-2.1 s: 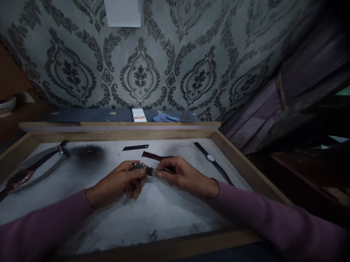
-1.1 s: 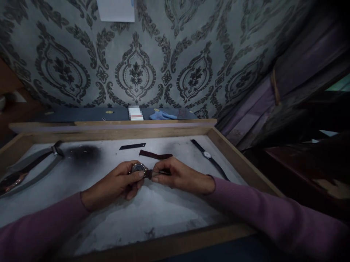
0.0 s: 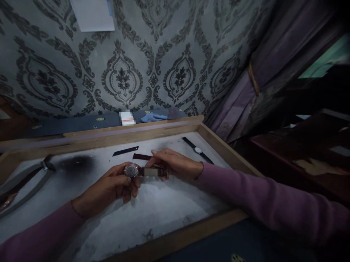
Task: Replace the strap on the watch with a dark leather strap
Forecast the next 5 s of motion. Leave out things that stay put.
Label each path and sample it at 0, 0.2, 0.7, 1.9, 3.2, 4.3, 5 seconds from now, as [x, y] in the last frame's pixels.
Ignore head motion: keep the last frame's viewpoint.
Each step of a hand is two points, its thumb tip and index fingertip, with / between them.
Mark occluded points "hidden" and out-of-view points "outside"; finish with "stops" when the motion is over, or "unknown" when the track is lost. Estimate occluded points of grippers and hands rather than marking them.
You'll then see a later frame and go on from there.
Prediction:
dark leather strap half with pale lining: [151, 172] [151, 172] [149, 171] [146, 174] stops
metal tweezers: [160, 165] [160, 165] hidden [153, 170] [150, 172] stops
left hand: [136, 182]/[140, 175] [136, 182]/[140, 174] [132, 186]/[143, 172] [142, 175]/[141, 177] [143, 176]/[136, 182] stops
right hand: [148, 151]/[146, 170] [150, 149]/[147, 170] [148, 172]/[150, 175] [143, 175]/[142, 176] [145, 173]/[147, 179] stops

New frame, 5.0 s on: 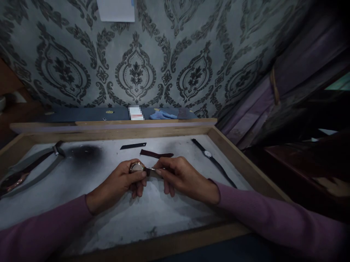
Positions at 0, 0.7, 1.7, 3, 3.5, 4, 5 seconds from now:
right hand: [155, 171]/[156, 177] [156, 171]/[155, 177] [156, 172]/[153, 178] [154, 173]/[147, 182] [156, 173]/[144, 177] stops

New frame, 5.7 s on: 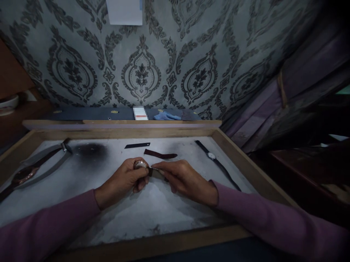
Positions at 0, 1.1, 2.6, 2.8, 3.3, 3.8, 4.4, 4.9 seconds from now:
right hand: [161, 172]/[147, 171] [160, 171]/[147, 172] [166, 174]/[148, 171] [166, 174]/[149, 172] [163, 172]/[148, 173] [165, 175]/[150, 178] [165, 174]/[152, 177] [164, 174]/[149, 173]

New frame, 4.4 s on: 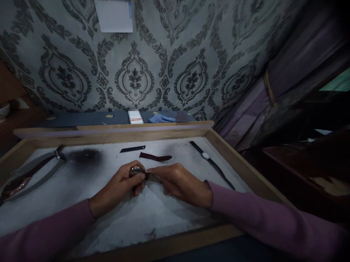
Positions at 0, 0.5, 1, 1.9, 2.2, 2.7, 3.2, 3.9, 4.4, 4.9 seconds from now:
right hand: [159, 177]/[147, 181] [158, 177]/[143, 177] [159, 177]/[145, 181] [157, 175]/[142, 173] [156, 175]/[142, 174] [163, 180]/[144, 178] [165, 180]/[145, 178] [164, 179]/[145, 179] [163, 172]/[147, 172] [153, 176]/[152, 178]

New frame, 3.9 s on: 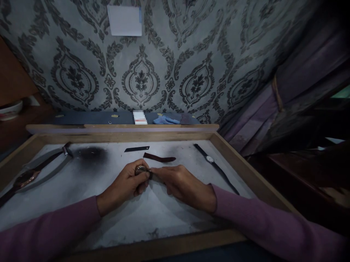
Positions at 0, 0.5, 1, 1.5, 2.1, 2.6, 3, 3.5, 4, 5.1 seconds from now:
dark leather strap half with pale lining: [157, 178] [158, 177] [157, 176] [156, 174] [156, 172] stops
metal tweezers: [159, 175] [162, 173] [165, 173] [166, 172] [167, 169] stops
left hand: [153, 172]/[148, 175] [153, 170]/[146, 174] [153, 171]/[147, 175] [152, 172]/[147, 175] [146, 174]/[149, 170] [149, 169]/[146, 170] [149, 165]/[147, 171] [150, 161]/[147, 170] [149, 170]/[145, 169] [149, 171]/[146, 168]
right hand: [167, 180]/[149, 179] [167, 172]/[151, 172] [158, 176]/[156, 178] [158, 175]/[158, 180] [156, 173]/[159, 177] stops

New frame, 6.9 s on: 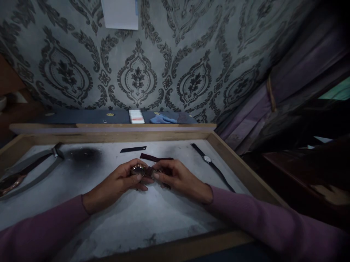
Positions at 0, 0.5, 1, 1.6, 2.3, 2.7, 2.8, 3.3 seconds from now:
round metal watch case: [138, 170] [139, 173] [138, 172] [139, 162] [142, 164] stops
dark leather strap half with pale lining: [154, 174] [155, 172] [155, 174] [161, 164] [158, 166] stops
metal tweezers: [164, 170] [163, 169] [163, 171] [168, 162] [166, 163] stops
left hand: [146, 175]/[149, 172] [147, 177]/[149, 171] [147, 177]/[147, 172] [150, 164]/[142, 166] [148, 167]/[141, 175] stops
right hand: [151, 175]/[150, 175] [154, 173]/[147, 166] [155, 174]/[146, 167] [159, 165]/[150, 158] [158, 166]/[148, 160] stops

